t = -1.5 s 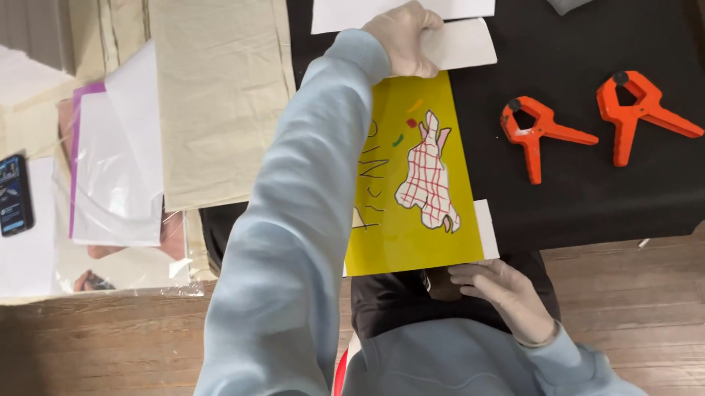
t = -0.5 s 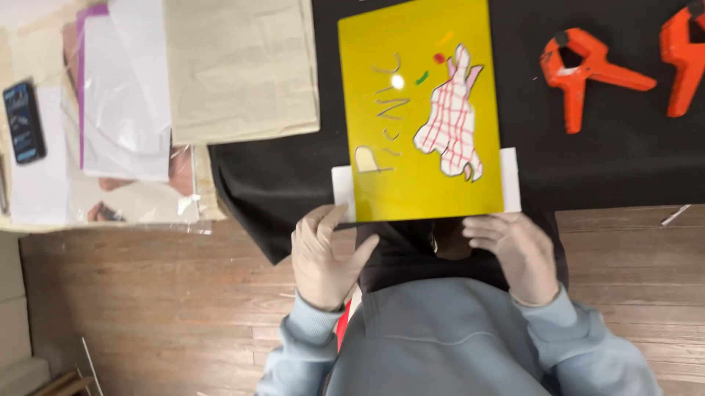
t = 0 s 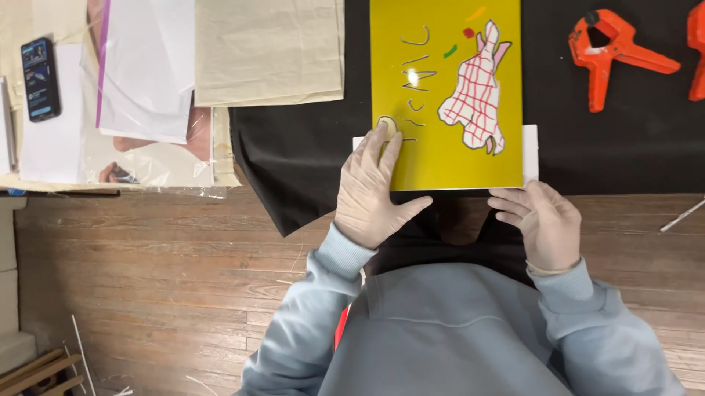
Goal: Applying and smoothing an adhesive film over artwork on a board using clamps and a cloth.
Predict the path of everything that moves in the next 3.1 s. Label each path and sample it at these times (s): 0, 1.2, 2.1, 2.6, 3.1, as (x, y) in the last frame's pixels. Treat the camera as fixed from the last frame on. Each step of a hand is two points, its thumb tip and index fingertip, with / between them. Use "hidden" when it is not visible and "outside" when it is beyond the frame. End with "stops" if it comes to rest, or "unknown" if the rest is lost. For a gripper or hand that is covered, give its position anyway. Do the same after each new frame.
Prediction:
yellow picnic artwork sheet with white back: (446, 88) (486, 82) (463, 77) stops
white paper strip: (530, 154) hidden outside outside hidden
left hand: (425, 200)/(393, 131) (430, 204)/(421, 129) (423, 210)/(400, 133) (421, 207)/(400, 132) (447, 200)/(434, 124)

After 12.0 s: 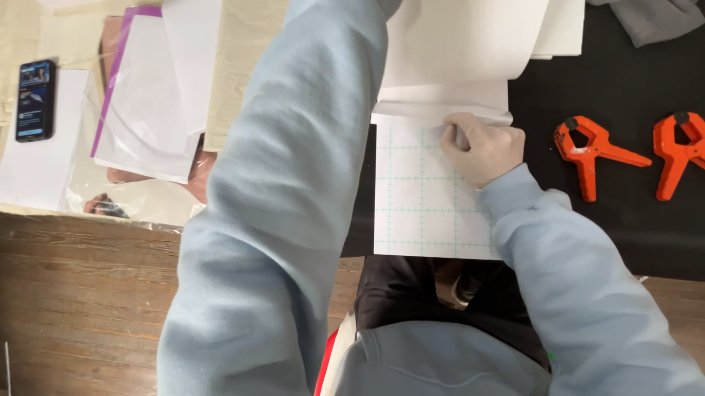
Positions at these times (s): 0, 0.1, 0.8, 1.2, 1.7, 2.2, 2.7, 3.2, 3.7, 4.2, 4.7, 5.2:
yellow picnic artwork sheet with white back: (457, 46) (466, 54) (456, 35) (457, 32) (456, 20) (454, 4) outside outside outside (456, 26) (457, 39) (462, 17)
grid-printed backing paper: (435, 187) (441, 197) (439, 179) (440, 168) (441, 166) (439, 177) (439, 177) (439, 177) (416, 165) (434, 185) (429, 202) (431, 216)
left hand: outside/(344, 5) outside/(344, 4) (364, 4)/(347, 12) (370, 8)/(353, 16) unknown
right hand: (455, 123)/(452, 119) (458, 138)/(457, 133) (456, 191)/(454, 127) (454, 190)/(456, 163) (454, 190)/(453, 175) outside outside outside outside outside outside outside

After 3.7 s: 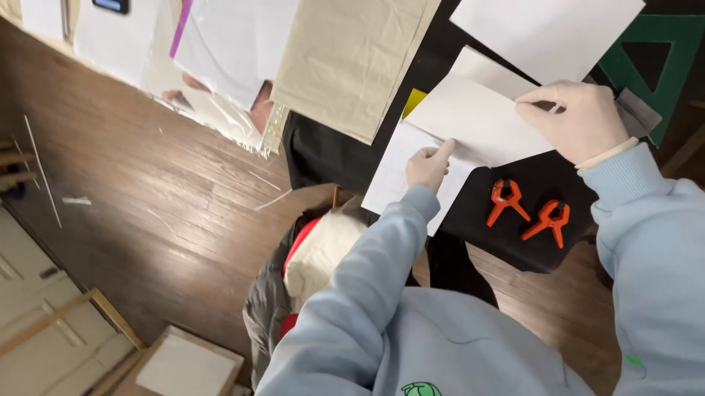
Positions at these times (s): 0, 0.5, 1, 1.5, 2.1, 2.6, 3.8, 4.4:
yellow picnic artwork sheet with white back: (479, 116) (475, 124) (476, 121) (485, 115) (492, 122) (485, 126) (474, 122) (463, 137)
grid-printed backing paper: (413, 171) (420, 178) (412, 184) (410, 189) (410, 195) (403, 199) (405, 219) (410, 188)
white adhesive mounting board: (436, 159) (436, 159) (436, 159) (436, 159) (436, 159) (436, 159) (420, 168) (433, 177)
left hand: (451, 143)/(445, 156) (421, 181)/(421, 185) (413, 200)/(414, 205) (405, 216)/(403, 222) (394, 223)/(389, 227) (380, 223)/(377, 229) (396, 253)/(391, 256) (384, 206)/(375, 199)
right hand: (520, 109)/(519, 103) (521, 105)/(524, 101) (529, 98)/(528, 95) (542, 89)/(546, 82) (547, 98)/(548, 95) (533, 109)/(538, 106) (532, 112)/(535, 107) (514, 139)/(513, 128)

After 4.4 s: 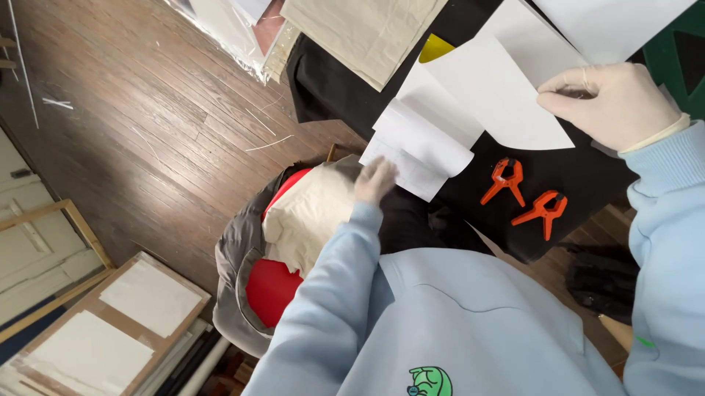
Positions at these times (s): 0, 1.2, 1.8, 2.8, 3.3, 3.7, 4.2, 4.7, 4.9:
yellow picnic artwork sheet with white back: (490, 90) (495, 96) (508, 97) (509, 111) (513, 112) (507, 109) (498, 113) (488, 111) (490, 112)
grid-printed backing paper: (419, 148) (418, 177) (423, 182) (437, 168) (431, 184) (428, 182) (425, 187) (410, 191) (405, 197)
left hand: (387, 162)/(380, 155) (382, 200)/(362, 176) (385, 200)/(371, 172) (414, 195)/(396, 175) (396, 204)/(397, 194) (389, 206)/(389, 203) (386, 210)/(386, 205) (371, 223)/(370, 224) (360, 230)/(359, 229)
right hand: (548, 100)/(550, 88) (555, 104)/(556, 94) (567, 104)/(572, 97) (564, 106)/(566, 103) (552, 106)/(549, 100) (545, 99)/(544, 109) (529, 105)/(534, 111) stops

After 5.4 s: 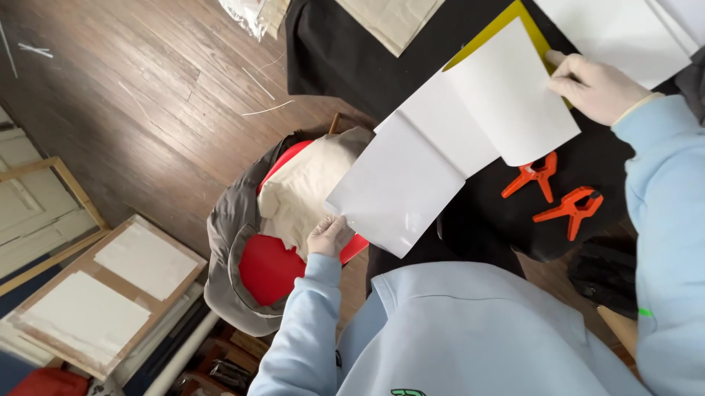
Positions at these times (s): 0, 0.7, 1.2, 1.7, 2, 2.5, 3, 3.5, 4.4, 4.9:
yellow picnic artwork sheet with white back: (509, 88) (508, 89) (516, 92) (516, 97) (518, 99) (526, 99) (520, 92) (525, 88) (571, 71) (651, 22)
grid-printed backing paper: (394, 187) (363, 199) (262, 232) outside outside outside outside stops
white adhesive mounting board: (449, 126) (449, 126) (449, 126) (449, 126) (449, 126) (449, 126) (448, 130) (450, 139) (454, 144) (454, 144)
left hand: (341, 220)/(337, 220) (298, 238)/(302, 234) (227, 241)/(228, 234) outside outside outside (392, 153)/(394, 149) (387, 155)/(387, 151) outside unknown
right hand: (550, 85)/(558, 91) (553, 84)/(559, 88) (554, 88)/(564, 94) (555, 89)/(556, 96) (557, 92)/(558, 100) (567, 100)/(569, 108) (564, 86)/(569, 97) (567, 71)/(568, 78) (582, 94)/(576, 105) (641, 79)/(646, 81)

